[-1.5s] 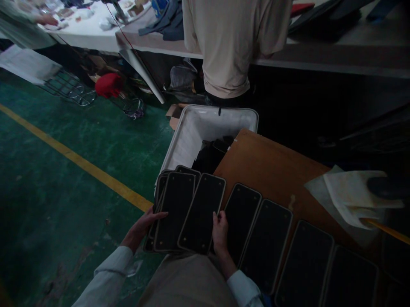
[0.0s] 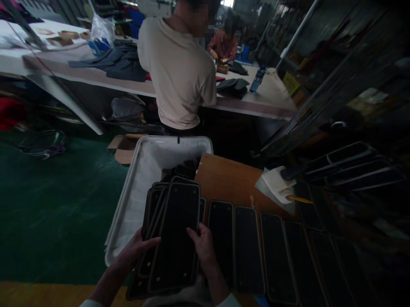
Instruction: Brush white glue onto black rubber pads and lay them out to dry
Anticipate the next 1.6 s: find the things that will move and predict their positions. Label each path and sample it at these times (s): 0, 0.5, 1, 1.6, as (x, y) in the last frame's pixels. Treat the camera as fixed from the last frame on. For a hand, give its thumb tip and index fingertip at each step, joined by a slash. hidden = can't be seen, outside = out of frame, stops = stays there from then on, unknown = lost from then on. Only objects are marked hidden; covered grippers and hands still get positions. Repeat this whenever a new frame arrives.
stack of black rubber pads: (165, 240) (189, 218) (193, 217) (199, 217)
black rubber pad: (176, 235) (246, 191) (252, 184) (251, 182)
black rubber pad: hidden (193, 216) (197, 215) (203, 215)
left hand: (163, 237)/(162, 225) (188, 217)/(180, 212) unknown
right hand: (186, 227)/(187, 227) (256, 186)/(250, 186) (258, 179)/(257, 182) (247, 182)/(249, 183)

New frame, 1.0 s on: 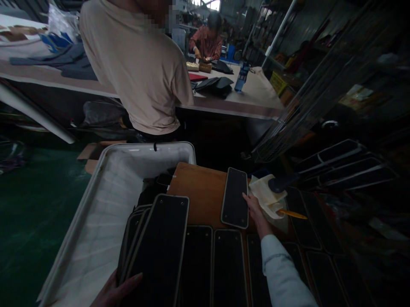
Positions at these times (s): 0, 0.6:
stack of black rubber pads: (145, 265) (154, 263)
right hand: (242, 193)/(242, 195) (227, 199)/(231, 198)

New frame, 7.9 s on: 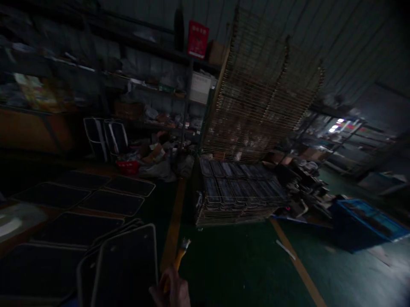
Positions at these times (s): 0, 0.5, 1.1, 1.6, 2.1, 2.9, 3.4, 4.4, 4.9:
stack of black rubber pads: hidden (252, 223) (258, 193) (257, 185) (253, 193) (252, 194) (251, 194) (252, 191) (252, 189)
black rubber pad: hidden (253, 222) (259, 192) (258, 185) (253, 193) (252, 194) (252, 194) (253, 192) (253, 190)
yellow-handled glue brush: (180, 257) (272, 219) (276, 192) (271, 185) (269, 183) (263, 180) (262, 184) (260, 182) (263, 192)
right hand: (149, 288)/(158, 282) (259, 220)/(262, 225) (263, 190)/(266, 195) (262, 185)/(263, 186) (271, 187)/(266, 186) (264, 181)/(261, 181) (263, 185)/(260, 185) (261, 182)/(257, 182) (265, 193)/(261, 193)

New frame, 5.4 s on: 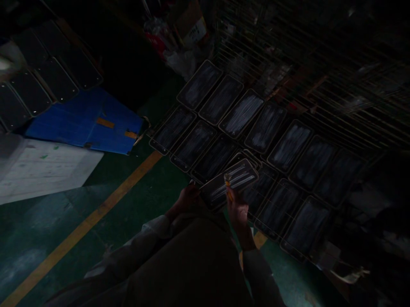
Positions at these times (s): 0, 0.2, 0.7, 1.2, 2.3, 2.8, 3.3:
yellow-handled glue brush: (230, 190) (214, 205) (211, 211) (232, 206) (262, 179) (235, 197) (247, 190)
right hand: (227, 194)/(225, 187) (213, 209)/(210, 203) (209, 214)/(206, 208) (230, 210)/(228, 202) (263, 184)/(259, 178) (239, 200)/(234, 195) (246, 195)/(244, 189)

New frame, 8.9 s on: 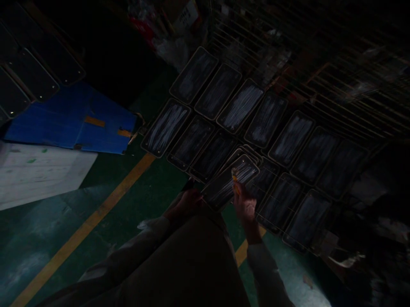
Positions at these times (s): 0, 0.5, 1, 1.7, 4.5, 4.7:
black rubber pad: (229, 182) (231, 182) (231, 179) (229, 182) (190, 143) (190, 143)
yellow-handled glue brush: (236, 185) (237, 184) (216, 204) (244, 179) (250, 180) (234, 197)
right hand: (234, 188)/(233, 182) (237, 191)/(234, 184) (220, 208)/(215, 204) (244, 186)/(241, 179) (247, 185)/(245, 179) (236, 207)/(230, 198)

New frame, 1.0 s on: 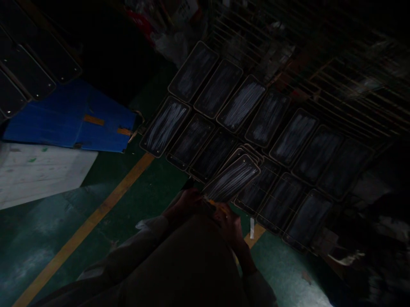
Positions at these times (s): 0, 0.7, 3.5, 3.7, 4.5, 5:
black rubber pad: (231, 179) (229, 182) (189, 142) stops
yellow-handled glue brush: (216, 205) (245, 180) (250, 181) (234, 198) (250, 173) (217, 206)
left hand: (203, 198)/(199, 197) (203, 197)/(200, 196) (208, 198)/(206, 200) stops
right hand: (219, 209)/(214, 205) (244, 187)/(241, 180) (247, 186)/(245, 179) (236, 208)/(230, 199) (248, 179)/(245, 172) (220, 216)/(216, 209)

